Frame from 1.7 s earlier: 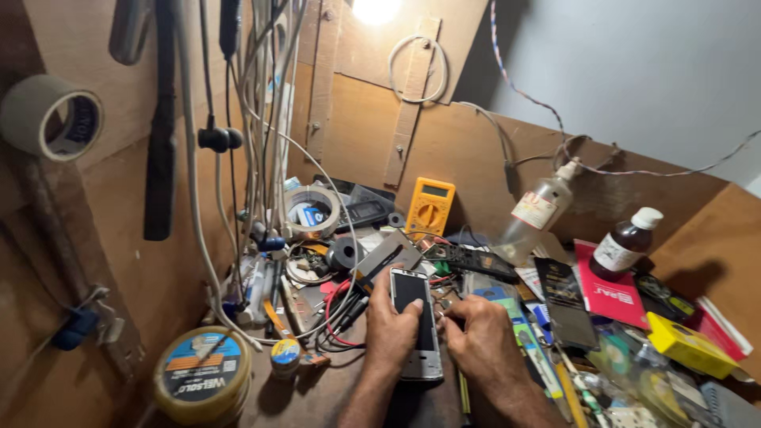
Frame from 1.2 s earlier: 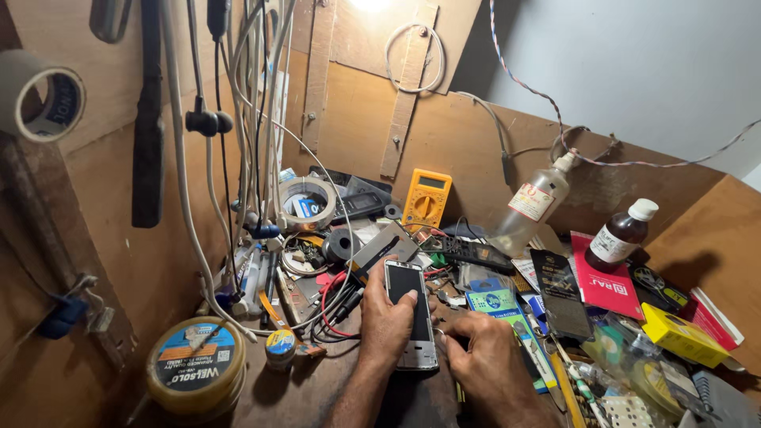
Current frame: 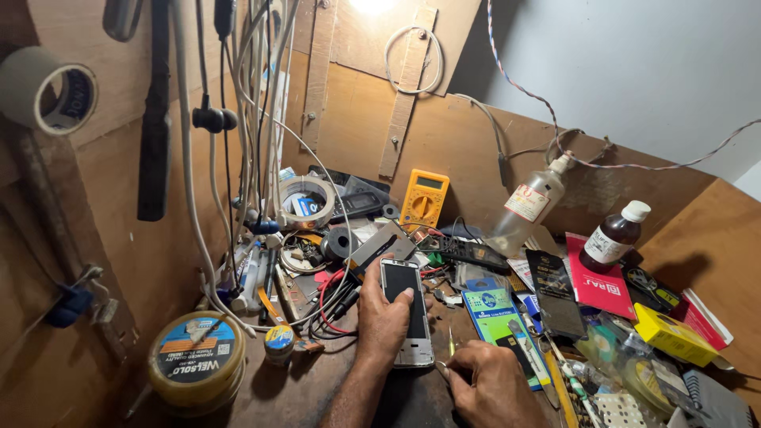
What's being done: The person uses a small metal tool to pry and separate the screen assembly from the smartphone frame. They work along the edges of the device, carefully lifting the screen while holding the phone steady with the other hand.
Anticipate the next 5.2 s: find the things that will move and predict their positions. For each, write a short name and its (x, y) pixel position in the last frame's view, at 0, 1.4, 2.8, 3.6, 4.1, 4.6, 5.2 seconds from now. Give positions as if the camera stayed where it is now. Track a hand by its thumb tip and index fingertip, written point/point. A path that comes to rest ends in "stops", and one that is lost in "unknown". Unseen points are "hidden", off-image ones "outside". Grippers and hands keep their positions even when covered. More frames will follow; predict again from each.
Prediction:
small metal pry tool: (441, 366) (439, 349) (439, 347) (439, 342) (437, 337) (435, 323) (448, 347)
right hand: (451, 372)/(449, 365) (444, 360)/(443, 349) (443, 360)/(444, 348) (445, 352)/(448, 345) (443, 347)/(443, 339) (439, 332)/(439, 327) (449, 351)/(451, 341)

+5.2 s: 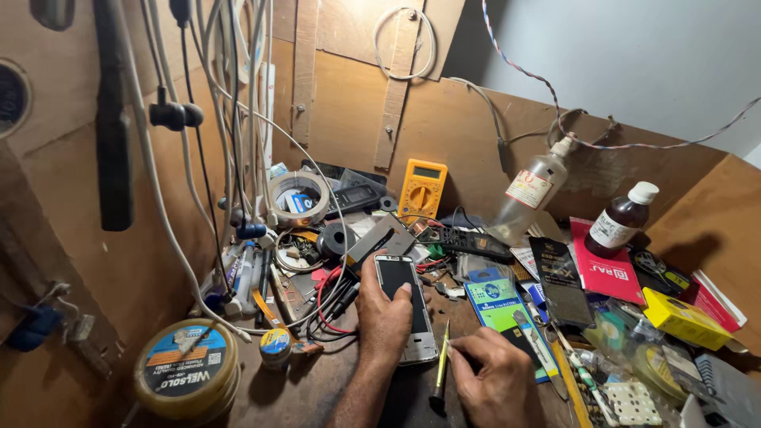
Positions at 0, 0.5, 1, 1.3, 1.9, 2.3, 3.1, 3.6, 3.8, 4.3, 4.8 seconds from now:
small metal pry tool: (449, 344) (443, 336) (460, 331) (472, 357) (486, 331) (454, 329) (468, 322) (445, 328) (448, 330) (457, 333) (433, 318)
right hand: (450, 348)/(452, 337) (446, 345)/(451, 347) (461, 334)/(469, 332) (433, 355)/(462, 368) (464, 329)/(474, 329) (432, 327)/(448, 330) (447, 318)/(453, 327) (433, 338)/(448, 334) (438, 332)/(442, 320) (440, 332)/(450, 333) (431, 337)/(437, 321)

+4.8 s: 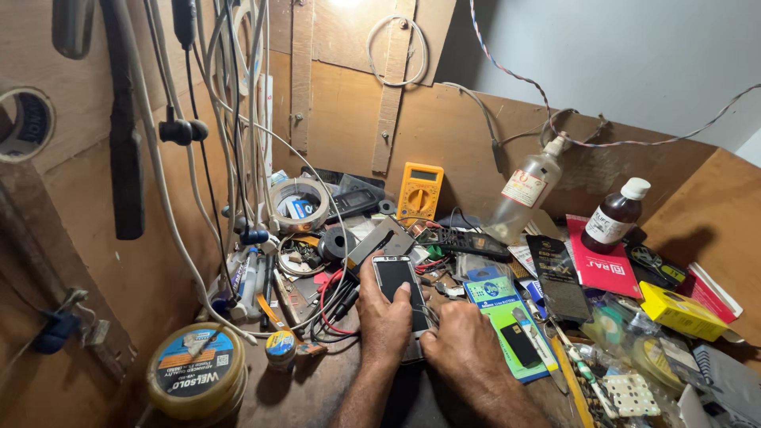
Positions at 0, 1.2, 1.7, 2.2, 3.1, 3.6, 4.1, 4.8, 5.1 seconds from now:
small metal pry tool: (432, 316) (468, 298) (461, 305) (451, 333) (440, 330) (437, 324) (434, 315) (435, 321) (430, 302)
right hand: (430, 335)/(436, 319) (472, 299)/(461, 315) (468, 314)/(458, 303) (455, 341)/(455, 326) (446, 340)/(445, 323) (443, 334)/(441, 324) (442, 329)/(440, 317) (440, 332)/(438, 317) (437, 313)/(432, 298)

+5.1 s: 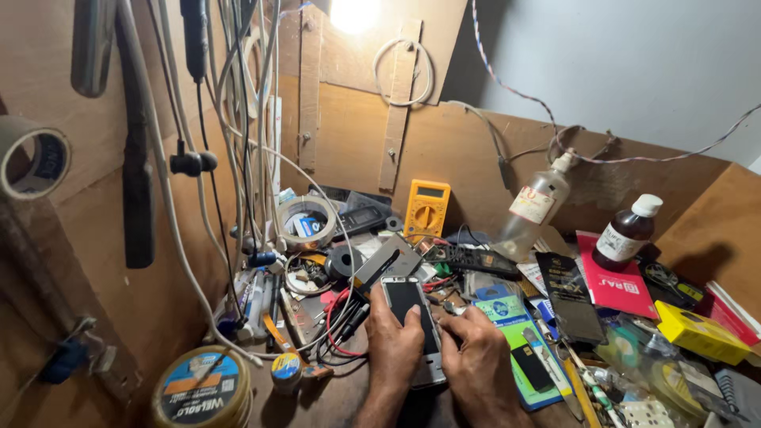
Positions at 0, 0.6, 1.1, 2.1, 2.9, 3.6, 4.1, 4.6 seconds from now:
small metal pry tool: (438, 322) (438, 326) (456, 353) stops
left hand: (415, 307)/(387, 277) (415, 304)/(388, 274) (412, 303)/(390, 274) (414, 308)/(390, 278) (417, 303)/(390, 272) (416, 311)/(401, 285) (414, 309)/(396, 279) (413, 305)/(393, 276)
right hand: (444, 333)/(440, 319) (447, 338)/(444, 326) (458, 359)/(462, 347) (454, 361)/(454, 349) (459, 368)/(460, 354) (455, 365)/(456, 354) stops

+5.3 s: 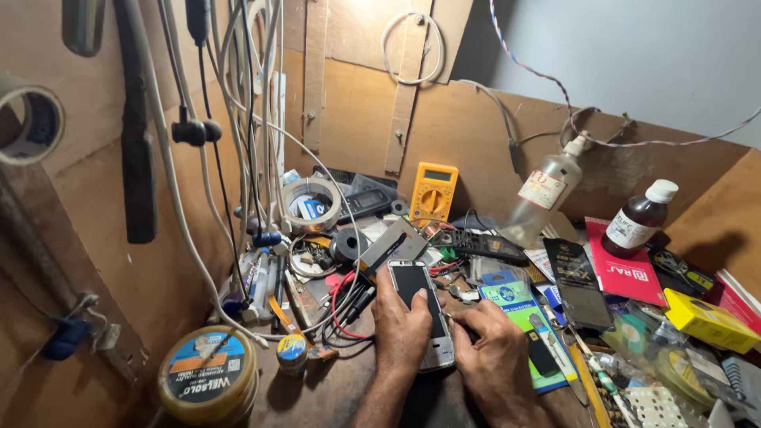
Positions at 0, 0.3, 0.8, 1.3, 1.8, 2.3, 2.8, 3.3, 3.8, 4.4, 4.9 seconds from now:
silver smartphone with black screen: (420, 315) (421, 314) (429, 301) (433, 304) (422, 306) (428, 311) stops
small metal pry tool: (449, 317) (451, 313) (454, 301) (455, 297) (456, 293) (478, 318) (466, 333) (467, 329) (467, 334) (464, 321) (461, 316)
left hand: (420, 293)/(397, 264) (420, 291)/(392, 259) (406, 265)/(430, 267) (429, 276)/(435, 271) (427, 297)/(414, 273) (433, 301)/(395, 250) (433, 301)/(387, 247) (434, 301)/(396, 248) stops
right hand: (452, 324)/(454, 317) (461, 323)/(467, 315) (423, 332)/(458, 298) (419, 333)/(455, 305) (446, 321)/(461, 297) (486, 328)/(483, 314) (473, 342)/(473, 329) (472, 337)/(473, 325) (474, 339)/(474, 329) (473, 331)/(473, 322) (473, 326)/(470, 314)

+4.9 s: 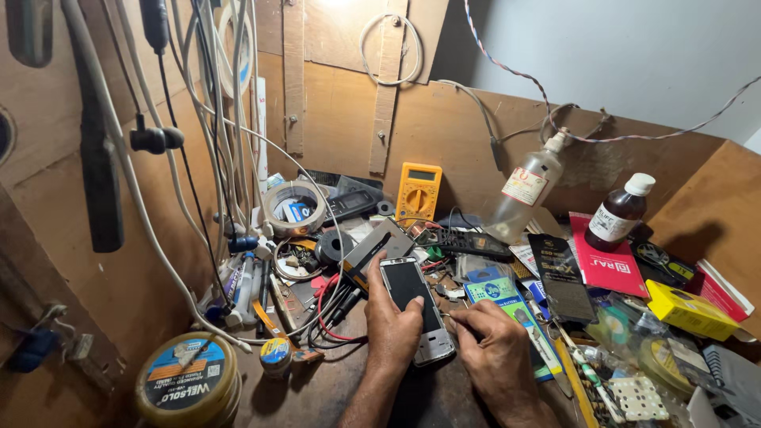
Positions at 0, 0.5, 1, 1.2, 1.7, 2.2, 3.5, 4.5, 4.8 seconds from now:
small metal pry tool: (447, 314) (446, 315) (451, 323) (449, 317) (443, 299) (442, 297) (445, 300) (449, 316) (452, 324)
right hand: (459, 323)/(456, 312) (455, 323)/(453, 313) (457, 330)/(456, 318) (457, 324)/(454, 316) (450, 305)/(448, 297) (450, 302)/(448, 294) (452, 305)/(450, 297) (456, 323)/(456, 318) (461, 330)/(460, 324)

